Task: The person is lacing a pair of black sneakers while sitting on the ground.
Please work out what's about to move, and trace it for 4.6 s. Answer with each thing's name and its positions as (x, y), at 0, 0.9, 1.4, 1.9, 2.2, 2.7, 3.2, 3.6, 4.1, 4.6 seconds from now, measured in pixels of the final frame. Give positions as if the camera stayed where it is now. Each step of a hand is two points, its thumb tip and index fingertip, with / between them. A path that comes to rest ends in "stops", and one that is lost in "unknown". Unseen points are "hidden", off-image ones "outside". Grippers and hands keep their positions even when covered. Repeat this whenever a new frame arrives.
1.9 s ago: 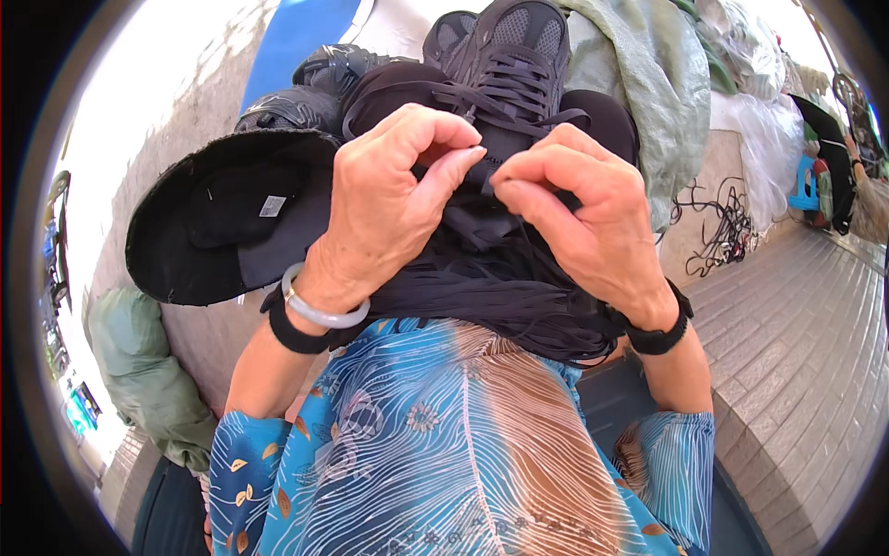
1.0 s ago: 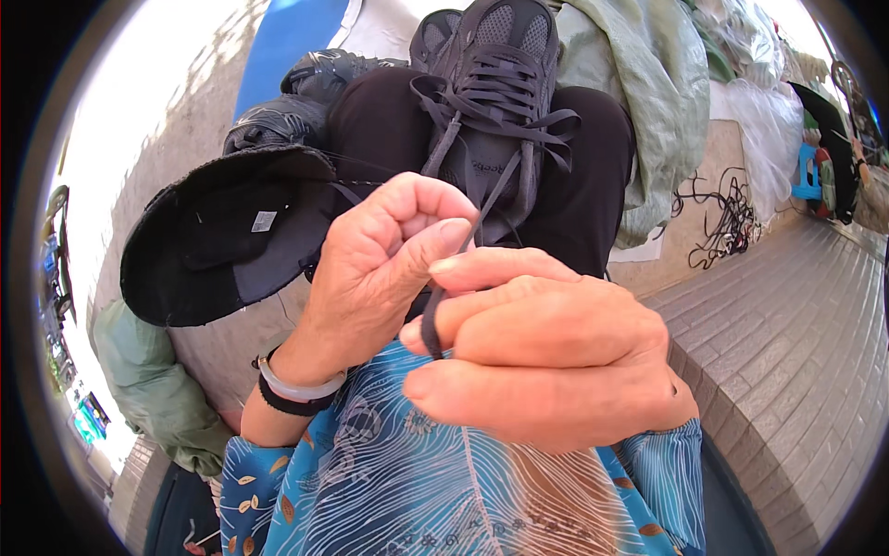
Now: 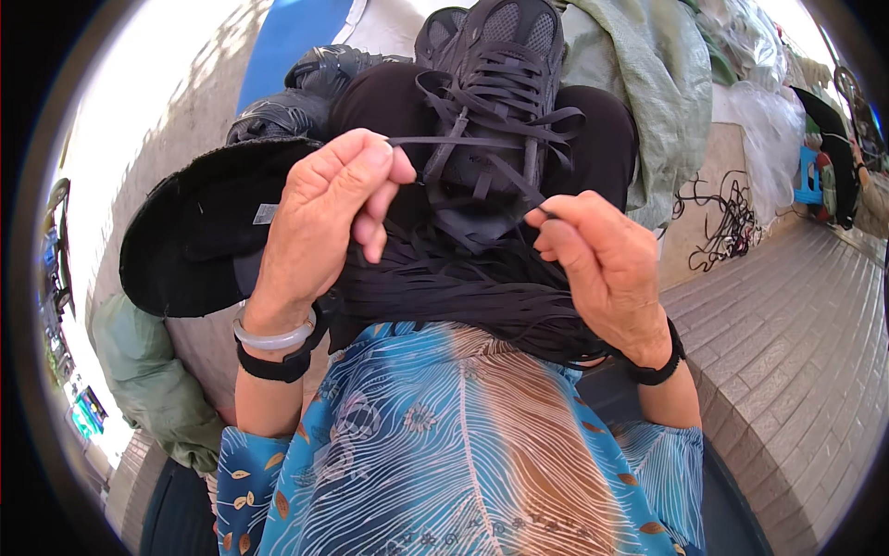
black mesh sneaker: (495, 118) (495, 118) (507, 106) (504, 102) (501, 105) (498, 117) (498, 117) (498, 117) (498, 117) (493, 110)
flat dark shoelace: (479, 143) (488, 134) (499, 119) (500, 116) (493, 116) (506, 123) (487, 117) (485, 113) (481, 116) (476, 100)
left hand: (391, 148)/(411, 181) (408, 124)/(411, 170) (516, 145)/(515, 154) (516, 163)/(515, 152) (513, 167)/(514, 152) (477, 154)/(469, 154) (411, 108)/(418, 125) (414, 97)/(420, 119) (427, 135)/(425, 118) (424, 121)/(417, 111)
right hand: (540, 233)/(539, 214) (579, 216)/(578, 207) (566, 169)/(573, 170) (564, 180)/(565, 175) (562, 178)/(561, 168) (567, 170)/(572, 146) (538, 143)/(546, 123) (554, 140)/(565, 138) (587, 148)/(591, 136) (495, 158)/(493, 110)

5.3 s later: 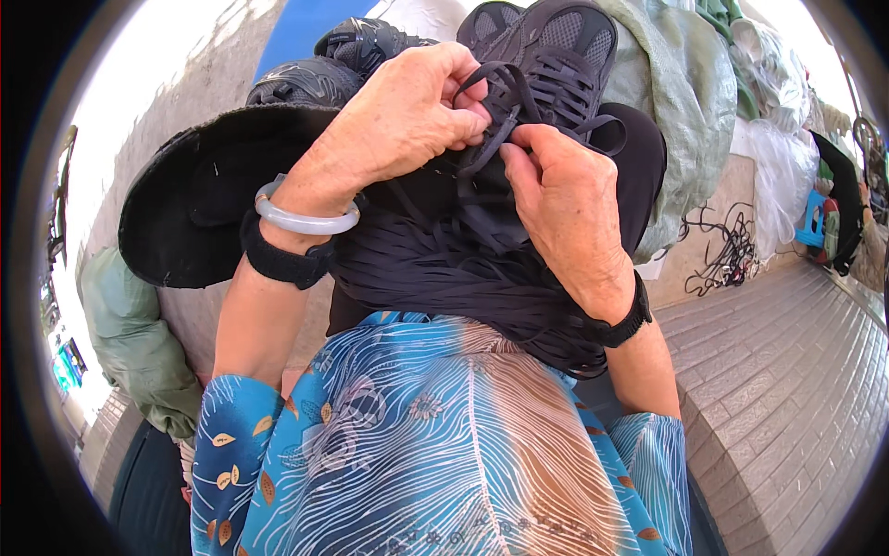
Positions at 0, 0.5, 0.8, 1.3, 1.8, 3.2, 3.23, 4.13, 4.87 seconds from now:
black mesh sneaker: (542, 104) (544, 106) (542, 120) (542, 120) (542, 120) (564, 111) (566, 112) (527, 210) (326, 150)
black mesh sneaker: hidden hidden hidden hidden hidden hidden hidden (552, 45) (430, 109)
flat dark shoelace: (528, 104) (537, 109) (538, 116) (548, 118) (550, 107) (533, 92) (532, 88) (465, 164) hidden
left hand: (479, 119)/(469, 105) (498, 104)/(498, 93) (484, 105)/(487, 97) (485, 122)/(471, 92) (527, 195)/(506, 196) (554, 177)/(536, 182) (552, 165)/(536, 173) (397, 256)/(407, 247) (196, 139)/(189, 104)
right hand: (509, 153)/(521, 152) (540, 162)/(552, 171) (594, 120)/(600, 128) (615, 158)/(620, 155) (561, 152)/(572, 147) (522, 281)/(532, 271) (521, 286)/(530, 278) (584, 209)/(528, 170) (280, 233)/(289, 201)

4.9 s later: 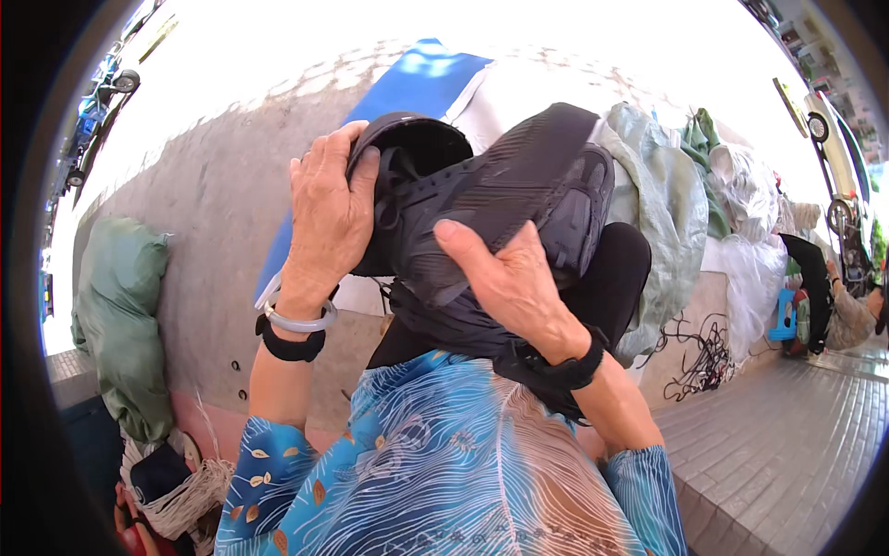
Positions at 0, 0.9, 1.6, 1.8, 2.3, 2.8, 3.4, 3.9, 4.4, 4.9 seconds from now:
black mesh sneaker: (542, 195) (562, 212) (567, 208) (564, 213) stops
bundle of dark shoelaces: (465, 331) (465, 331) (465, 331) (465, 331) (465, 331) (465, 331) (465, 331) (465, 331) (541, 349) (555, 350)
left hand: (370, 153)/(365, 127) (483, 247)/(503, 214) (506, 238)/(541, 200) (502, 249)/(537, 214) (504, 268)/(553, 242) (508, 279)/(552, 227) (578, 397)/(608, 352) (571, 428)/(615, 387) (564, 409)/(606, 389) (581, 401)/(618, 393)
right hand: (440, 233)/(435, 223) (568, 263)/(593, 236) (575, 271)/(586, 247) (571, 276)/(581, 248) (567, 272)/(580, 243) (560, 276)/(581, 245) (631, 385)/(626, 378) (612, 390)/(606, 388) (606, 397)/(599, 394) (625, 391)/(622, 393)

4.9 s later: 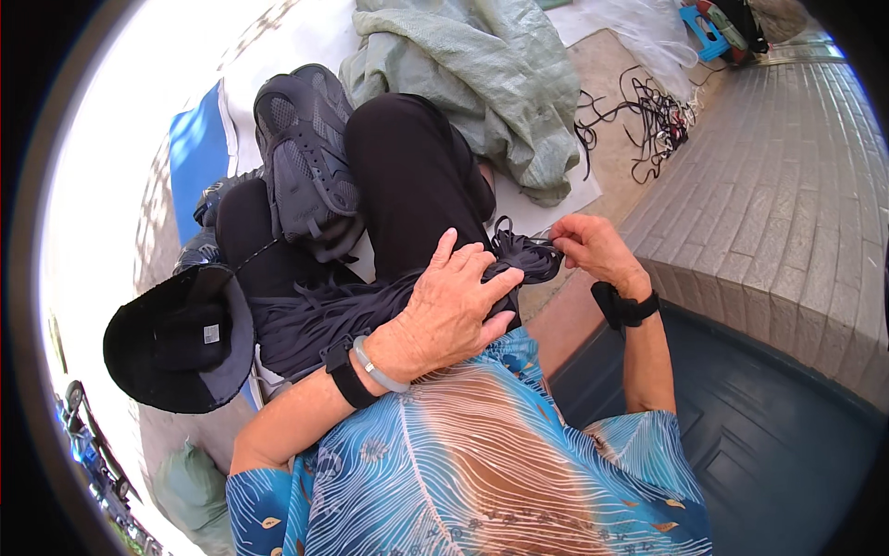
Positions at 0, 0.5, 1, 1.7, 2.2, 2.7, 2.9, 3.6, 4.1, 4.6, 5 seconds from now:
flat dark shoelace: (547, 236) (556, 202) (574, 195) (683, 208) (364, 56) (512, 226) (573, 234) (314, 232) (287, 269) (289, 271) (284, 238)
bundle of dark shoelaces: (389, 303) (387, 290) (387, 290) (395, 308) (370, 310) stops
left hand: (493, 304)/(523, 270) (478, 281)/(489, 249) (494, 276)/(501, 224) (510, 317)/(516, 255) (365, 154)/(413, 172) (424, 182)/(450, 215) (500, 219)/(506, 252) (242, 219)/(263, 219) (190, 283)/(210, 277) (181, 321)/(187, 308) (200, 312)/(163, 281)
right hand: (556, 239)/(556, 242) (564, 199)/(564, 194) (590, 185)/(591, 178) (778, 132)/(775, 118) (441, 100)/(423, 58) (592, 214)/(595, 215) (625, 211)/(631, 210) (348, 182)/(374, 152) (361, 210)/(365, 186) (337, 176)/(344, 174) (310, 149)/(305, 142)

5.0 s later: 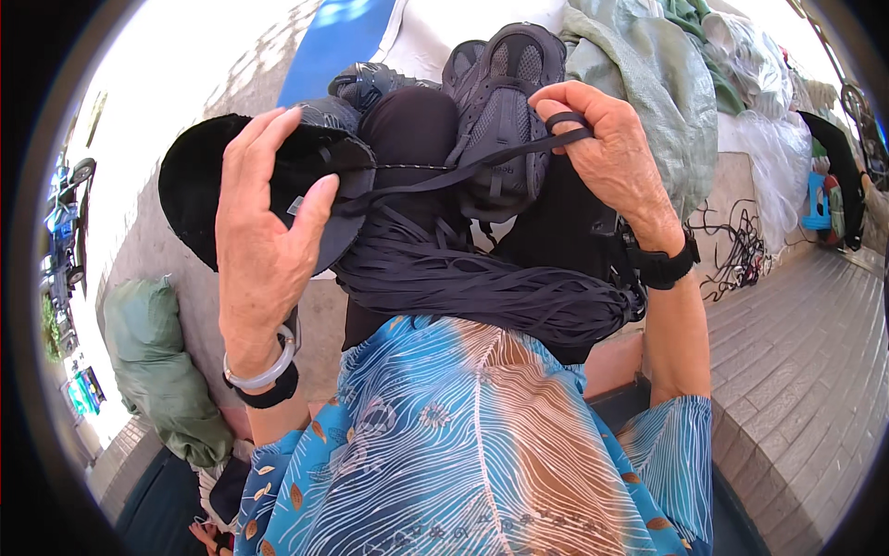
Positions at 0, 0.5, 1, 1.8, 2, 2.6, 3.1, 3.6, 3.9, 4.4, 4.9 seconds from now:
flat dark shoelace: (458, 172) (504, 124) (516, 164) (585, 202) (603, 198) (539, 229) (531, 234) (395, 187) (390, 163) (377, 162) (403, 187)
left hand: (329, 183)/(305, 120) (474, 135)/(473, 148) (373, 156)/(374, 158) (483, 156)/(484, 142) (475, 137)/(472, 130) (455, 159)/(461, 118) (470, 184)/(491, 123) (469, 204)/(489, 148) (469, 147)/(463, 125) (465, 152)/(462, 137) (514, 182)/(510, 165)
right hand: (547, 119)/(540, 107) (555, 132)/(547, 120) (643, 194)/(645, 200) (705, 227)/(705, 230) (757, 186)/(752, 181) (603, 244)/(607, 226) (556, 144)/(568, 144) (528, 180)/(549, 174) (533, 169)/(550, 166) (529, 178)/(543, 175) (533, 194)/(546, 184)

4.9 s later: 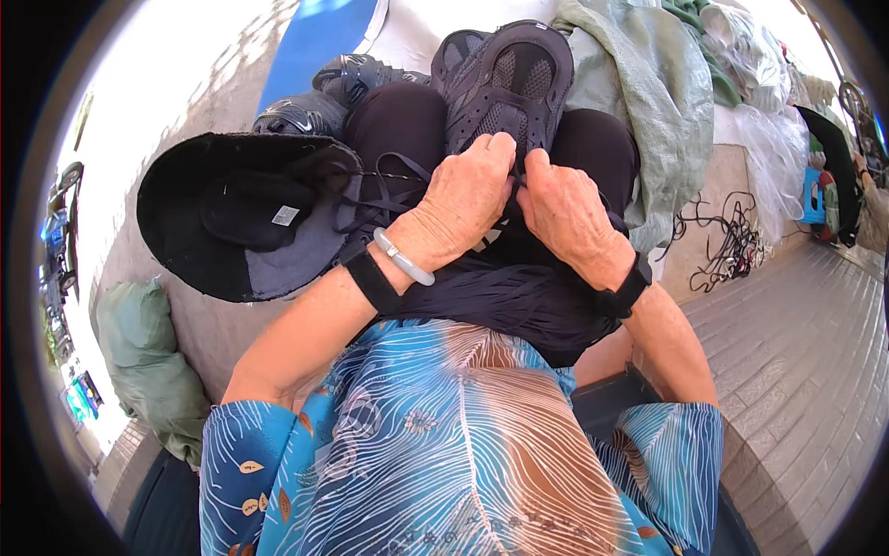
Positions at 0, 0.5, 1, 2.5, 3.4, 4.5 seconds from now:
flat dark shoelace: (389, 188) (434, 181) (495, 103) (504, 112) (494, 107) (456, 115)
left hand: (503, 180)/(499, 164) (416, 117)/(429, 115) (484, 102)/(472, 112) (495, 108)/(484, 113) (486, 116)/(477, 111) (428, 107)/(440, 108)
right hand: (523, 192)/(537, 183) (551, 128)/(553, 133) (539, 121)/(540, 115) (527, 117)/(528, 113) (521, 122)/(517, 107) (473, 125)/(464, 116)

